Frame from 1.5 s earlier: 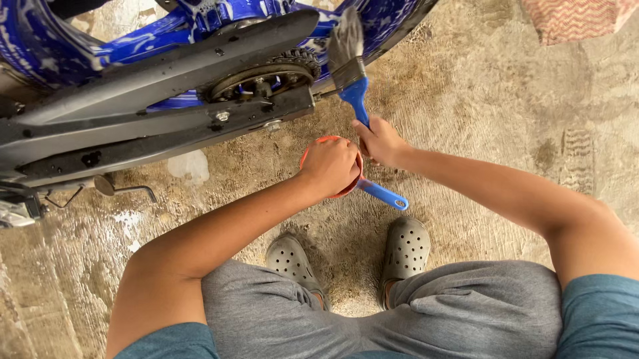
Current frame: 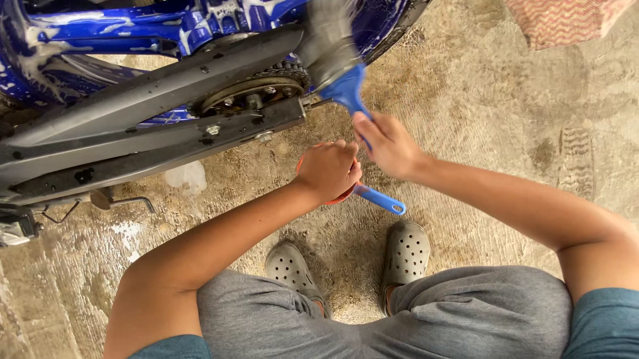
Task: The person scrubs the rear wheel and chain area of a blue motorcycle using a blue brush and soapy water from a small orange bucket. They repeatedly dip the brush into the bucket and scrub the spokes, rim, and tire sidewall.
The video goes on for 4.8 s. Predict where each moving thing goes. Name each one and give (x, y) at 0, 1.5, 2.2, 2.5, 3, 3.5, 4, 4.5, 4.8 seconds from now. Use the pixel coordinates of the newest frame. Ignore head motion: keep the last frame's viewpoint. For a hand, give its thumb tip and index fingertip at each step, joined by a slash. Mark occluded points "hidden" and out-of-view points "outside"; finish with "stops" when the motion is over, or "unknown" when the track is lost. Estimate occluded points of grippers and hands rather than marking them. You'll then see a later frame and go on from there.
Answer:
blue-handled paintbrush: (344, 88) (361, 89) (376, 75) (384, 71) (415, 54) (413, 26) (408, 36) (403, 43) (419, 38)
left hand: (356, 163)/(347, 162) (357, 167)/(348, 163) (358, 169)/(349, 165) (360, 168)/(349, 166) (362, 167)/(352, 164) (359, 168)/(348, 166) (360, 168)/(349, 166) (362, 165)/(349, 164) (368, 160)/(358, 155)
right hand: (366, 115)/(367, 140) (379, 112)/(392, 133) (382, 99)/(386, 126) (390, 98)/(393, 126) (423, 101)/(430, 84) (425, 81)/(428, 38) (428, 107)/(430, 59) (425, 103)/(428, 55) (430, 116)/(435, 68)

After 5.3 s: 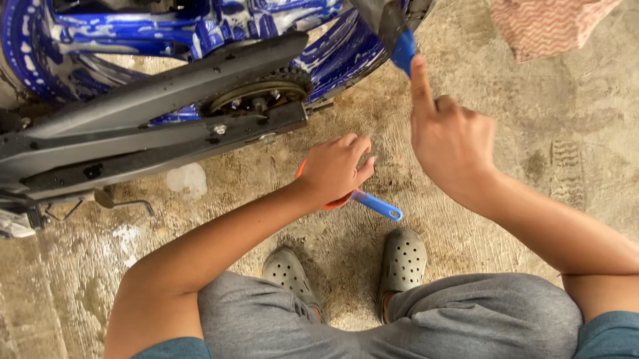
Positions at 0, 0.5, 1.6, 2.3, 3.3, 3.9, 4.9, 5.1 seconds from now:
blue-handled paintbrush: (403, 48) (373, 100) (349, 110) (358, 114) (358, 111) (382, 80) (390, 99) (417, 47)
left hand: (370, 162)/(360, 154) (380, 132)/(375, 137) (353, 132)/(354, 136) (357, 138)/(348, 123) (369, 155)/(363, 148) (369, 152)/(362, 150) (370, 145)/(365, 145) (370, 147)/(365, 148)
right hand: (412, 111)/(418, 67) (384, 133)/(381, 135) unknown

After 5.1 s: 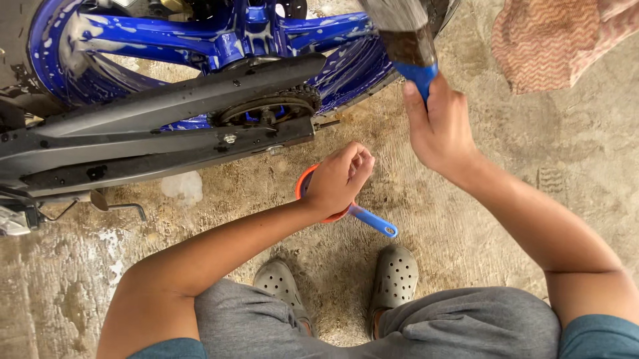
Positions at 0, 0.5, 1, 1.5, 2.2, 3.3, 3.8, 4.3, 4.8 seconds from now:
blue-handled paintbrush: (417, 72) (427, 71) (408, 99) (407, 103) (367, 201) (337, 204) (346, 204) (419, 89) (426, 94)
left hand: (370, 163)/(365, 164) (370, 163)/(365, 162) (370, 164)/(364, 163) (371, 163)/(365, 163) (349, 163)/(345, 166) (338, 164)/(333, 169) (352, 164)/(346, 167) (377, 161)/(373, 161) (374, 161)/(370, 161)
right hand: (410, 91)/(413, 98) (417, 90)/(416, 114) (418, 108)/(398, 127) (418, 114)/(406, 139) (378, 213)/(389, 208) (327, 208)/(326, 201) (356, 213)/(356, 207) (426, 131)/(431, 124) (431, 130)/(437, 133)

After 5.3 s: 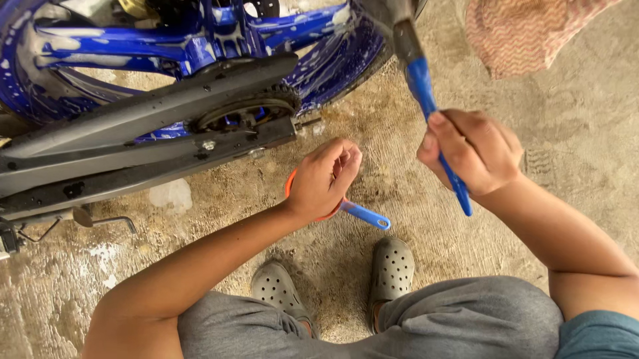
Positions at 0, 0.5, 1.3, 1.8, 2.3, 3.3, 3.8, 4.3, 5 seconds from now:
blue-handled paintbrush: (418, 76) (384, 71) (368, 48) (353, 135) (348, 102) (362, 141) (400, 113) (421, 103) (393, 82)
motorcycle rear wheel with blue rim: (226, 48) (226, 48) (226, 48) (226, 48) (224, 56) (230, 69) stops
left hand: (357, 161)/(354, 161) (360, 152)/(358, 150) (354, 145)/(352, 145) (367, 169)/(365, 129) (370, 143)/(360, 119) (353, 175)/(358, 164) (366, 177)/(361, 141) (363, 170)/(357, 146) (364, 158)/(361, 132)
right hand: (420, 124)/(427, 123) (396, 118)/(402, 114) (379, 105)/(384, 95) (351, 178)/(361, 165) (380, 28)/outside (353, 196)/(365, 184) (404, 167)/(418, 163) (425, 150)/(436, 164) (409, 151)/(425, 152)

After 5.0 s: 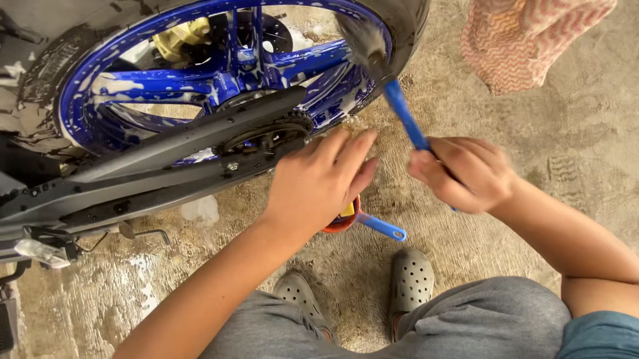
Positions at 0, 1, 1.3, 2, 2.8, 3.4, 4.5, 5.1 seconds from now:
blue-handled paintbrush: (393, 94) (395, 118) (378, 104) (392, 92) (369, 132) (338, 131) (351, 157) (353, 141)
left hand: (368, 165)/(364, 140) (373, 159)/(367, 135) (358, 162)/(349, 136) (355, 165)/(346, 139) (361, 170)/(354, 138) (356, 173)/(356, 154) (342, 191)/(351, 169) (358, 194)/(354, 160)
right hand: (411, 157)/(425, 158) (408, 164)/(433, 180) (408, 163)/(435, 176) (408, 137)/(422, 158) (382, 152)/(398, 168) (385, 56)/outside (350, 193)/(365, 186) (370, 165)/(371, 162)

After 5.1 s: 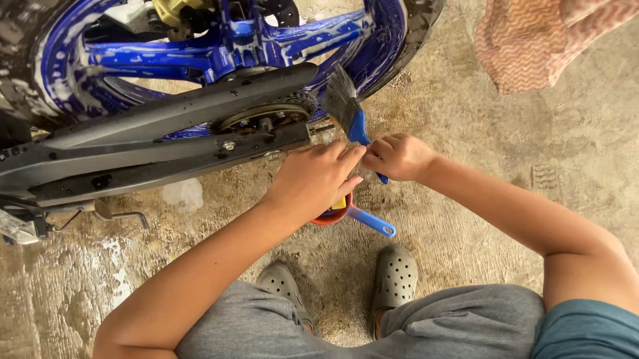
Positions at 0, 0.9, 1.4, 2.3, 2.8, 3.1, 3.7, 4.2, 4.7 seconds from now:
blue-handled paintbrush: (356, 128) (399, 92) (420, 85) (414, 77) (402, 75) (399, 94) (362, 137) (356, 127) (359, 120)
motorcycle rear wheel with blue rim: (246, 58) (246, 58) (246, 58) (246, 58) (246, 58) (246, 58) (246, 58) (246, 58) (261, 59)
left hand: (360, 180)/(358, 145) (372, 166)/(367, 134) (373, 168)/(367, 134) (371, 168)/(365, 133) (372, 169)/(367, 136) (372, 172)/(367, 140) (371, 179)/(377, 130) (361, 170)/(364, 150) (355, 162)/(368, 141)
right hand: (372, 153)/(373, 150) (405, 126)/(419, 140) (425, 132)/(440, 152) (414, 144)/(437, 167) (408, 139)/(431, 164) (396, 133)/(408, 150) (386, 172)/(399, 192) (408, 56)/(463, 3) (396, 65)/(446, 15)

